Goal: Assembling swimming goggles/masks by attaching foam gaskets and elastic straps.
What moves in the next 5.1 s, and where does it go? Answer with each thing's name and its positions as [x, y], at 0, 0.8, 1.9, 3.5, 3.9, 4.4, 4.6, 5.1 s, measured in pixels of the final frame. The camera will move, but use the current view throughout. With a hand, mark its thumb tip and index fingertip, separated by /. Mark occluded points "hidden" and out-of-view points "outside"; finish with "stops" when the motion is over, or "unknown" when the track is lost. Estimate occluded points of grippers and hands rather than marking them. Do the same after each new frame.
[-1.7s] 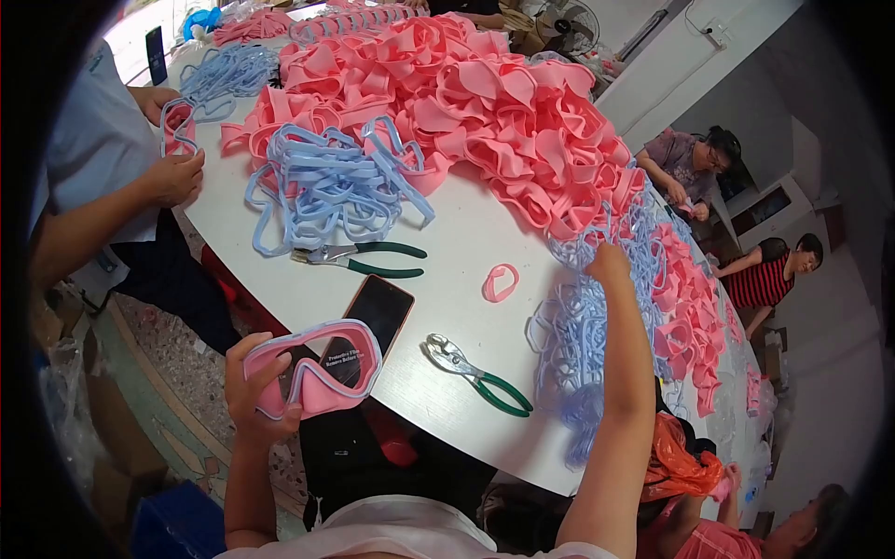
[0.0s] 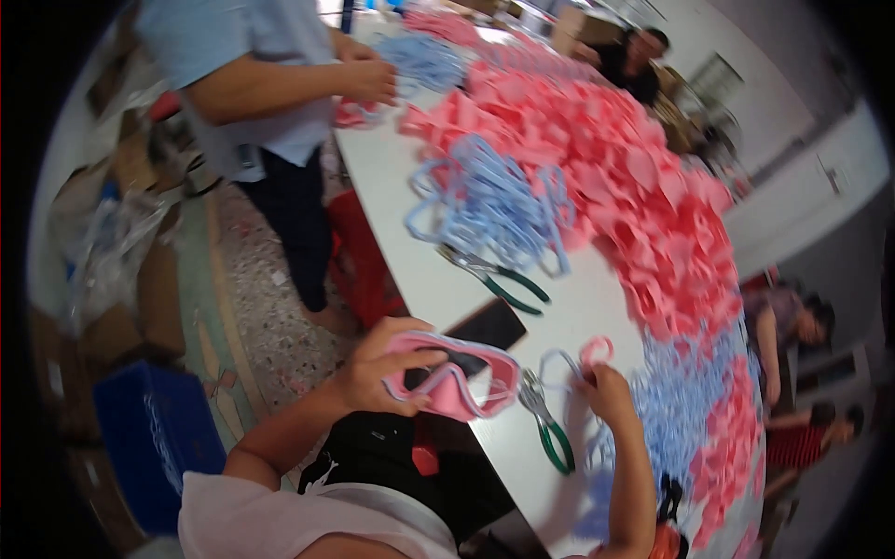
pink and blue swim mask: [450, 375] [497, 419] [520, 432] [477, 374] [457, 341] [493, 391] stops
thin blue retaining ring: [554, 375] [496, 398] [515, 419] [475, 363] [457, 335] [489, 388] stops
green-handled slip-joint pliers: [544, 418] [544, 418] [544, 418] [544, 418] [578, 407] [568, 405] stops
left hand: [423, 395]/[437, 354] [492, 443]/[495, 387] [513, 441]/[533, 404] [454, 368]/[463, 349] [429, 343]/[440, 322] [466, 394]/[484, 372] [467, 397]/[486, 378] [477, 395]/[493, 374]
right hand: [580, 383]/[589, 378] [531, 403]/[535, 388] [548, 430]/[556, 408] [542, 454]/[567, 422] [589, 447]/[589, 428] [614, 413]/[604, 382] [611, 407]/[607, 391] [606, 405]/[609, 392]

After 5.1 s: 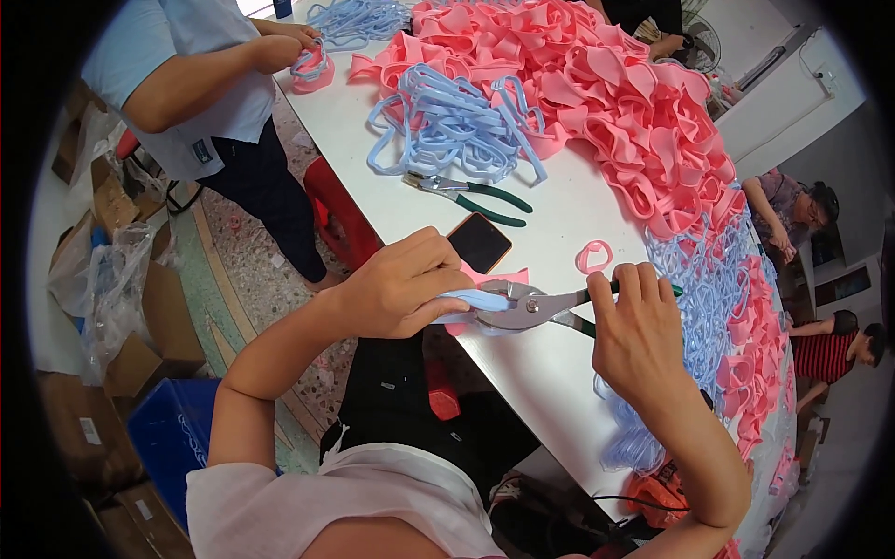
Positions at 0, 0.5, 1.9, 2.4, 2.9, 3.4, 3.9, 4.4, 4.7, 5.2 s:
pink and blue swim mask: [473, 299] [471, 295] [496, 295] [520, 326] [516, 340] [515, 329] [521, 329] [520, 313] [532, 332] [534, 333]
green-handled slip-joint pliers: [559, 306] [594, 302] [563, 314] [588, 313] stops
left hand: [458, 312]/[468, 284] [447, 295]/[457, 275] [473, 280]/[463, 272] [523, 340]/[534, 303] [524, 326]/[530, 309] [510, 297]/[510, 284] [525, 319]/[526, 300] [502, 305]/[499, 280] [518, 339]/[539, 316] [513, 340]/[529, 327]
right hand: [605, 308]/[605, 293] [639, 307]/[630, 277] [572, 322]/[597, 310] [534, 340]/[541, 321] [532, 333]/[542, 312] [554, 324]/[567, 289] [543, 330]/[557, 297] [537, 332]/[546, 317] [535, 343]/[543, 327] [558, 357]/[558, 340]

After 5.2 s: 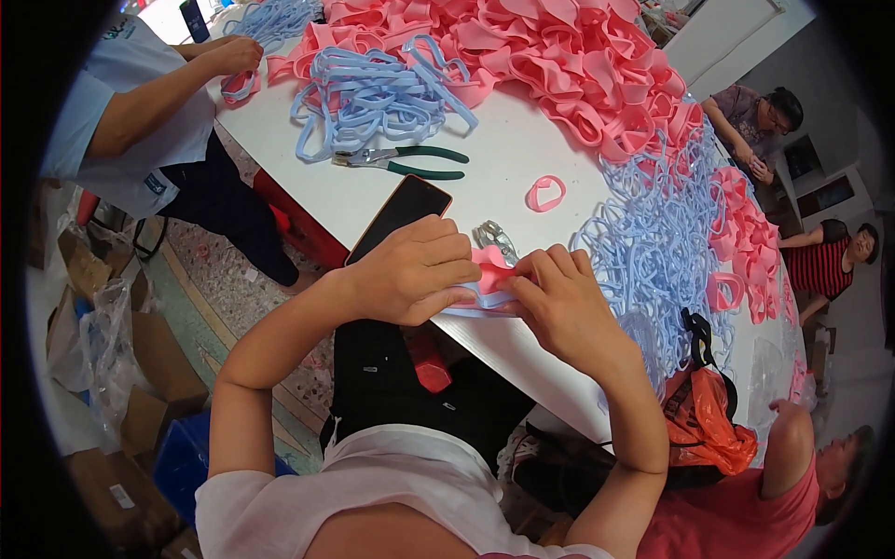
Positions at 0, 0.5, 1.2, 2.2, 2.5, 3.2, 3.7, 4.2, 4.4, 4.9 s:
pink and blue swim mask: [482, 284] [482, 256] [455, 240] [419, 236] [418, 234] [422, 226] [423, 232] [434, 234] [413, 196] [417, 182]
green-handled slip-joint pliers: [501, 247] [511, 263] [520, 276] [539, 270] [535, 272] [538, 264] [544, 249] [513, 239] [539, 204] [508, 240]
left hand: [461, 296]/[473, 278] [481, 286]/[490, 259] [436, 261]/[425, 232] [396, 263]/[387, 238] [396, 263]/[388, 238] [398, 259]/[389, 231] [409, 261]/[401, 232] [423, 256]/[423, 233] [404, 220]/[388, 207] [406, 203]/[382, 196]
right hand: [516, 305]/[512, 286] [516, 283]/[521, 272] [537, 321]/[552, 293] [603, 285]/[576, 243] [600, 289]/[584, 257] [598, 284]/[594, 265] [607, 260]/[599, 224] [579, 221]/[576, 203] [589, 241]/[584, 198] [534, 288]/[537, 244]

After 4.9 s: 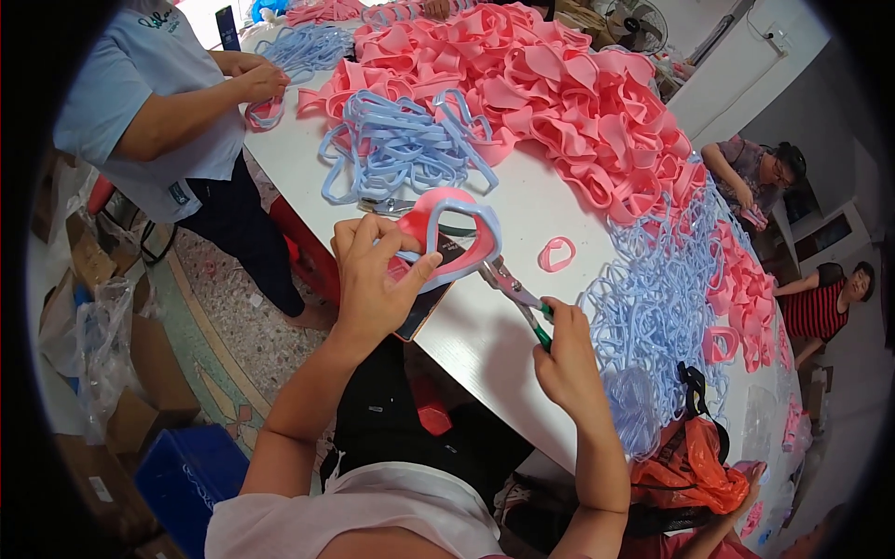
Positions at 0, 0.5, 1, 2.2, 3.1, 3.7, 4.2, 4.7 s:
pink and blue swim mask: [445, 240] [450, 249] [459, 278] [455, 313] [506, 326] [518, 290] [518, 274] [538, 283]
green-handled slip-joint pliers: [523, 299] [541, 301] [544, 313] [548, 353] stops
left hand: [433, 259]/[411, 250] [414, 263]/[401, 236] [427, 279]/[429, 255] [441, 284]/[454, 272] [492, 294]/[507, 260] [507, 309]/[519, 286] [505, 313]/[504, 300] [520, 328]/[530, 320]
right hand: [542, 344]/[548, 303] [555, 339]/[557, 323] [597, 325]/[595, 289] [532, 335]/[559, 313] [550, 347]/[522, 334] [559, 328]/[564, 309] [533, 338]/[555, 316] [565, 333]/[574, 320]

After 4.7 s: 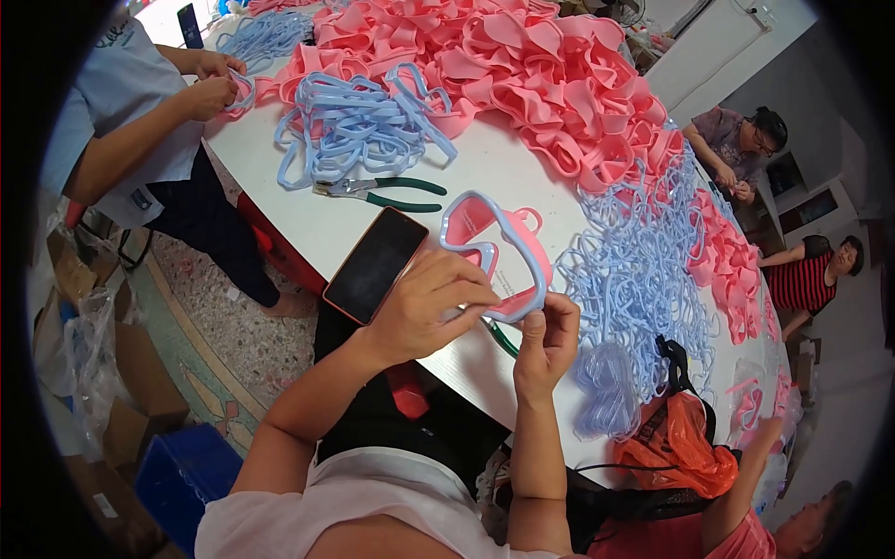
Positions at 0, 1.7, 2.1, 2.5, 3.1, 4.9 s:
pink and blue swim mask: [495, 257] [484, 266] [478, 268] [485, 262] [494, 257] [374, 265]
green-handled slip-joint pliers: [491, 326] [491, 326] [491, 326] [491, 326] [491, 326] [465, 289]
left hand: [478, 305]/[486, 297] [466, 322]/[481, 307] [468, 323]/[483, 307] [464, 311]/[476, 305] [460, 335]/[482, 304] [369, 289]/[373, 264]
right hand: [528, 309]/[538, 295] [510, 319]/[527, 298] [494, 324]/[511, 301] [506, 318]/[523, 298] [525, 318]/[541, 300] [528, 288]/[530, 273]

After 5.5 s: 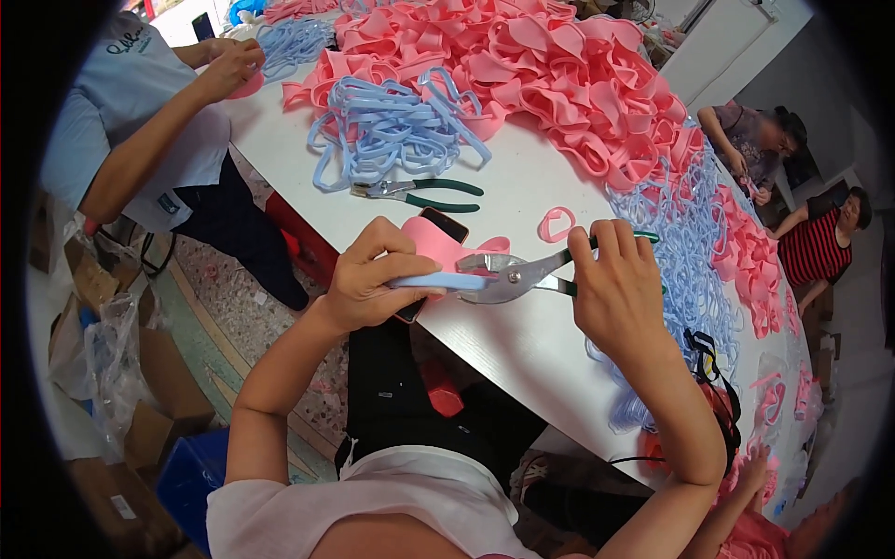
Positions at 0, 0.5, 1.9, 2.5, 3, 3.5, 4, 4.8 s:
green-handled slip-joint pliers: [537, 277] [538, 285] [530, 310] stops
light blue mask frame: hidden hidden hidden [466, 129] [398, 219] [403, 235] [481, 237] [497, 337]
pink mask gasket: hidden hidden hidden hidden hidden [587, 155] [562, 212] [515, 275]
left hand: [432, 292]/[436, 266] [440, 296]/[440, 266] [418, 259]/[413, 218] [372, 266]/[365, 231] [332, 221]/[376, 202] [332, 235]/[356, 233] [400, 245]/[420, 249] [487, 400]/[495, 389]
right hand: [588, 263]/[584, 243] [588, 276]/[591, 270] [744, 306]/[744, 307] [478, 158]/[485, 148] [464, 246]/[449, 231] [593, 152]/[605, 148] [561, 181]/[580, 200] [516, 319]/[509, 322]

